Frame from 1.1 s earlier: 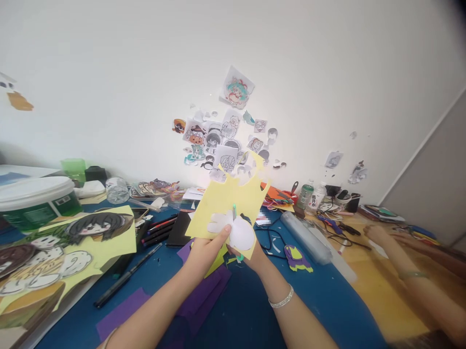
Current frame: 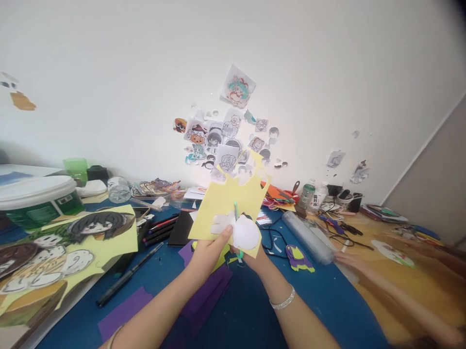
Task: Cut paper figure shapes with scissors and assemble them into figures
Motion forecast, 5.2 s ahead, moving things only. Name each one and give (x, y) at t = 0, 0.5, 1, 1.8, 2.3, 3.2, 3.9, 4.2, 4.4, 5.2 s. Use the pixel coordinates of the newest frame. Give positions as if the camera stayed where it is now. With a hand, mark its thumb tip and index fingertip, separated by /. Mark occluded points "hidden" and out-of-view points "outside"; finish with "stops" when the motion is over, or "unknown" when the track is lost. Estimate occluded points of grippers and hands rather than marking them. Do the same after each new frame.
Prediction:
yellow sheet with white figure template: (230, 213) (231, 215) (232, 214) (218, 211) (223, 223) (226, 226) (226, 227) (225, 225) (224, 225) (222, 221)
green scissors: (238, 237) (238, 231) (238, 227) (242, 248) (244, 240) (242, 237) (240, 236) (239, 235) (237, 233) (237, 231)
left hand: (234, 225)/(234, 226) (234, 226)/(231, 220) (234, 226)/(232, 220) (218, 211)/(213, 198) (224, 224)/(226, 219) (231, 228)/(228, 225) (230, 227)/(227, 222) (229, 225)/(228, 220) stops
right hand: (226, 246)/(230, 219) (232, 242)/(237, 216) (229, 241)/(236, 216) (231, 259)/(228, 259) (242, 259)/(245, 259) (232, 252)/(231, 252) (233, 252)/(235, 252) (230, 249)/(233, 250) (230, 248)/(232, 249) (230, 242)/(237, 245)

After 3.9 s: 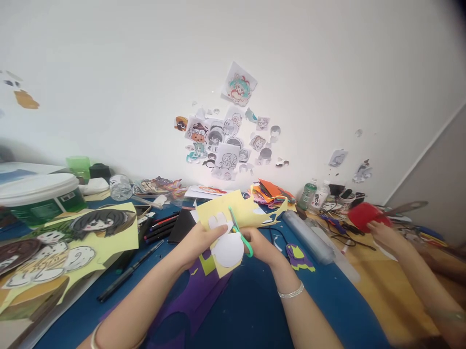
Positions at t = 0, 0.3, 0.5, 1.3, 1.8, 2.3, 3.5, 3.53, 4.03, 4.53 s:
yellow sheet with white figure template: (226, 225) (225, 224) (224, 223) (222, 219) (221, 222) (218, 225) (213, 235) (213, 235) (214, 236) (213, 240)
green scissors: (240, 235) (239, 233) (237, 232) (237, 229) (238, 234) (236, 236) (233, 241) (233, 242) (234, 244) (235, 248)
left hand: (230, 225)/(228, 220) (229, 223)/(228, 218) (228, 223)/(226, 217) (228, 220)/(227, 220) (227, 226)/(225, 227) (226, 227)/(223, 230) (221, 236)/(219, 240) (221, 236)/(219, 240) (221, 239)/(217, 218) (221, 244)/(217, 221)
right hand: (232, 250)/(235, 250) (230, 247)/(233, 249) (230, 246)/(232, 247) (230, 240)/(237, 244) (229, 247)/(236, 249) (228, 253)/(239, 250) (230, 261)/(246, 251) (230, 261)/(247, 251) (231, 264)/(246, 254) (234, 268)/(246, 257)

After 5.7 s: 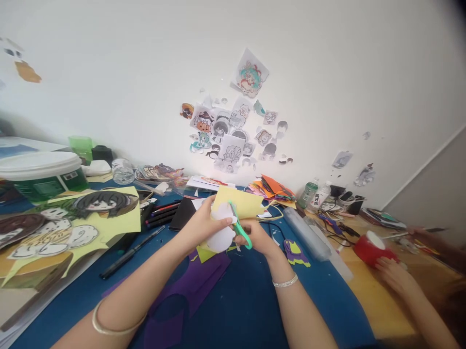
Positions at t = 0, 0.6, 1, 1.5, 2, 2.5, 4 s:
yellow sheet with white figure template: hidden (227, 214) (228, 217) (229, 215) (227, 215) (229, 218) (226, 226)
right hand: (234, 241)/(236, 240) (231, 233)/(231, 237) (230, 238)/(234, 241) (228, 238)/(231, 236) (226, 236)/(230, 237) (227, 232)/(230, 235) (225, 235)/(227, 234)

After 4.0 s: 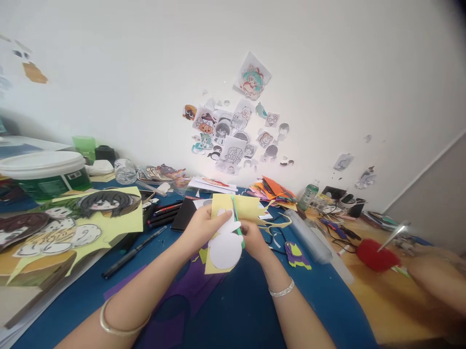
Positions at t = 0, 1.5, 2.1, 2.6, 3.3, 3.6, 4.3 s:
yellow sheet with white figure template: (228, 227) (228, 213) (209, 217) (208, 217) (208, 218) (209, 215) (210, 211)
left hand: (233, 212)/(231, 218) (225, 205)/(232, 220) (225, 214)/(226, 224) unknown
right hand: (227, 236)/(229, 236) (233, 224)/(236, 232) (218, 232)/(230, 237) (215, 237)/(227, 238) (221, 236)/(229, 238) (223, 236)/(234, 239) (225, 238)/(229, 235)

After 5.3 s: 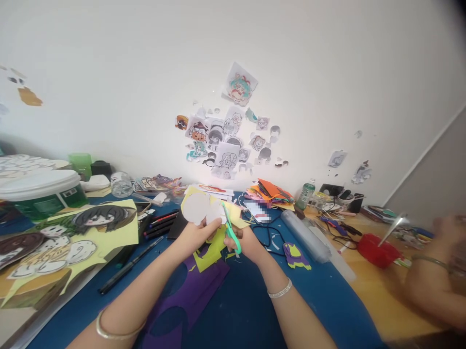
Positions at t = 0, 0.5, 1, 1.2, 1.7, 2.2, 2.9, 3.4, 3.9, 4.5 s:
yellow sheet with white figure template: (209, 210) (209, 209) (212, 210) (212, 210) (211, 211) (214, 213) (215, 215) (214, 213) (210, 227) (218, 235)
left hand: (222, 219)/(212, 235) (220, 222)/(208, 236) (221, 223)/(212, 229) (221, 225)/(214, 230) (220, 224)/(209, 233) (222, 226)/(214, 231) (223, 222)/(212, 235) (227, 220)/(216, 239) (206, 207)/(214, 201) (224, 221)/(221, 229)
right hand: (219, 245)/(221, 230) (220, 251)/(220, 218) (222, 251)/(221, 229) (221, 254)/(219, 223) (223, 253)/(220, 226) (224, 254)/(225, 240) (223, 248)/(221, 227) (221, 243)/(225, 238) (225, 250)/(237, 247) (226, 245)/(230, 247)

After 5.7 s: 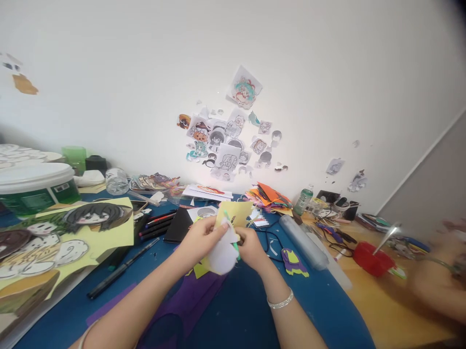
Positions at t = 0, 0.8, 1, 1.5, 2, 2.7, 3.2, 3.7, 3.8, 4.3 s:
yellow sheet with white figure template: (226, 236) (228, 238) (229, 239) (232, 235) (230, 238) (232, 234) (231, 233) (230, 226) (228, 225) (226, 225)
green scissors: hidden (234, 224) (235, 225) (235, 220) (234, 218) (233, 215) (229, 215) (227, 228) (224, 227) (224, 230)
left hand: (231, 224)/(227, 233) (230, 223)/(227, 234) (231, 223)/(228, 235) (230, 221)/(227, 235) (225, 220)/(220, 234) (225, 222)/(220, 236) (226, 221)/(217, 236) (225, 222)/(217, 236) (224, 222)/(215, 236) (219, 228)/(218, 233)

